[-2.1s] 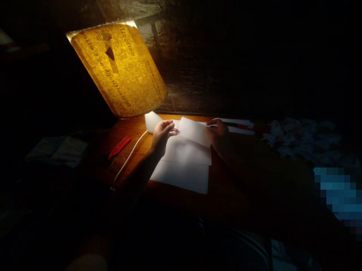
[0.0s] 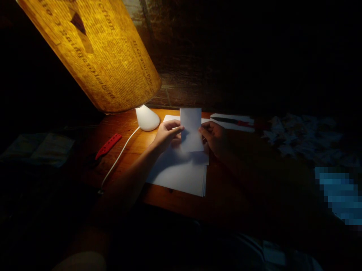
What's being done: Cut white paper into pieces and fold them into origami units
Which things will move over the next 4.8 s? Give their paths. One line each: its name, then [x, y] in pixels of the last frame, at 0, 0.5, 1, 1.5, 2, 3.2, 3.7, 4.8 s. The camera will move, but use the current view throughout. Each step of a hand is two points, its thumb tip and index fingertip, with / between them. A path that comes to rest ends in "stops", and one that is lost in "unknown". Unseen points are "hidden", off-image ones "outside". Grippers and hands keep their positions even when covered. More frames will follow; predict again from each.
small white paper piece: [191, 130] [193, 131] [191, 134] [185, 143] [185, 140] stops
right hand: [197, 128]/[200, 129] [199, 128]/[200, 125] [197, 127]/[196, 123] [192, 136]/[189, 135] [190, 134]/[195, 141] [192, 133]/[192, 140] [192, 134]/[193, 141] [195, 133]/[197, 142]

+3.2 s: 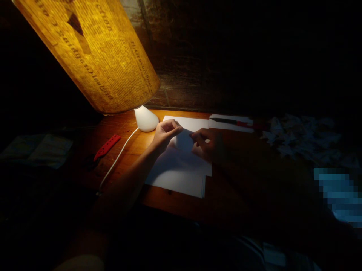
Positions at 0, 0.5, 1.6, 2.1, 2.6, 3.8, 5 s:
small white paper piece: [184, 141] [184, 142] [186, 141] [189, 145] [187, 152] [188, 154] [188, 155]
left hand: [185, 129]/[175, 133] [185, 129]/[175, 133] [185, 129]/[178, 133] [189, 132]/[180, 138] [192, 142]/[182, 144] [183, 165]/[189, 153] [183, 167]/[188, 155]
right hand: [191, 134]/[191, 141] [191, 135]/[192, 142] [194, 134]/[197, 142] [193, 136]/[196, 141] [191, 137]/[192, 142] [192, 143]/[192, 145] [192, 153]/[187, 144]

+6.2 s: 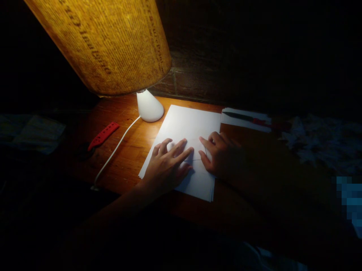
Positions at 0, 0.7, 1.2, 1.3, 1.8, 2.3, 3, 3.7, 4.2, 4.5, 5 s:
small white paper piece: [195, 150] [192, 151] [195, 149] [196, 150] [198, 148] [198, 135] [198, 143] [198, 143] [198, 131] [199, 128] [202, 141]
left hand: [188, 164]/[193, 151] [188, 164]/[189, 149] [192, 153]/[183, 146] [191, 146]/[185, 139] [194, 138]/[190, 138] [189, 134]/[189, 130] [191, 145]/[197, 142] [191, 141]/[198, 127] [188, 129]/[186, 137] stops
right hand: [201, 150]/[200, 138] [202, 150]/[202, 142] [203, 146]/[204, 143] [203, 145]/[204, 139] [207, 141]/[207, 138] [207, 142]/[203, 142] [202, 148]/[201, 146] [198, 150]/[198, 140] [205, 147]/[205, 130] [230, 132]/[226, 117] [207, 139]/[209, 125]

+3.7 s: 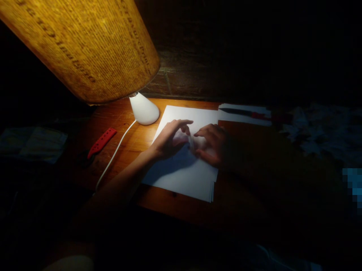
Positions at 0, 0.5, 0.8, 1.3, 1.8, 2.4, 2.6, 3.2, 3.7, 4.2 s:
small white paper piece: [194, 143] [193, 131] [194, 129] [198, 141] [195, 138] [204, 147] [204, 147] [203, 143] [197, 143] [199, 159]
left hand: [188, 141]/[193, 127] [183, 130]/[181, 139] [181, 129]/[178, 137] [183, 131]/[180, 138] [192, 139]/[185, 130] [193, 152]/[196, 145] [193, 152]/[194, 149] [192, 147]/[197, 139] [188, 149]/[196, 143] [187, 159]/[195, 154]
right hand: [195, 150]/[194, 140] [200, 147]/[200, 130] [224, 130]/[220, 115] [203, 139]/[204, 124] [202, 138]/[207, 137] [208, 134]/[210, 128] [208, 135]/[210, 129] [206, 135]/[211, 125] [202, 141]/[205, 142] [205, 147]/[198, 153]

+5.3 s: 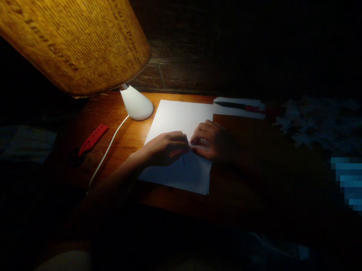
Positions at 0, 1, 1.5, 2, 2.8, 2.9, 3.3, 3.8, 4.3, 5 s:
small white paper piece: [195, 156] [195, 156] [196, 155] [195, 153] [196, 153] [196, 153] [196, 152] [195, 150] [197, 140] [203, 145]
left hand: [186, 152]/[187, 156] [188, 155]/[187, 154] [189, 160]/[186, 150] [188, 154]/[181, 152] [188, 158]/[187, 150] [187, 157]/[187, 150] [188, 160]/[189, 149] [181, 135]/[179, 142] [184, 135]/[182, 132] [190, 153]/[192, 149]
right hand: [192, 148]/[193, 146] [195, 146]/[194, 145] [196, 151]/[192, 146] [196, 152]/[193, 145] [194, 151]/[192, 144] [195, 150]/[192, 145] [193, 148]/[192, 145] [203, 150]/[194, 142] [198, 138]/[207, 139] [200, 133]/[205, 128]

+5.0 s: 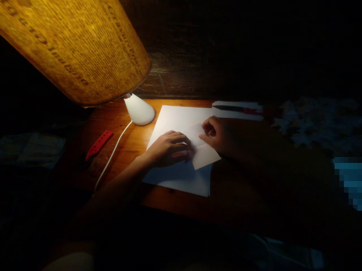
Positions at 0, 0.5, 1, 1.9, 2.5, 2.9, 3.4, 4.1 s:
small white paper piece: [203, 148] [203, 153] [204, 154] [201, 156] [201, 158] stops
left hand: [190, 156]/[192, 152] [189, 160]/[197, 154] [188, 160]/[197, 154] [184, 147]/[185, 145] [182, 144]/[184, 142] stops
right hand: [199, 136]/[204, 131] [199, 133]/[203, 131] [199, 139]/[197, 140] [202, 144]/[197, 145] [193, 150]/[188, 144] [193, 151]/[190, 148] [193, 151]/[190, 150] [193, 151]/[190, 152]

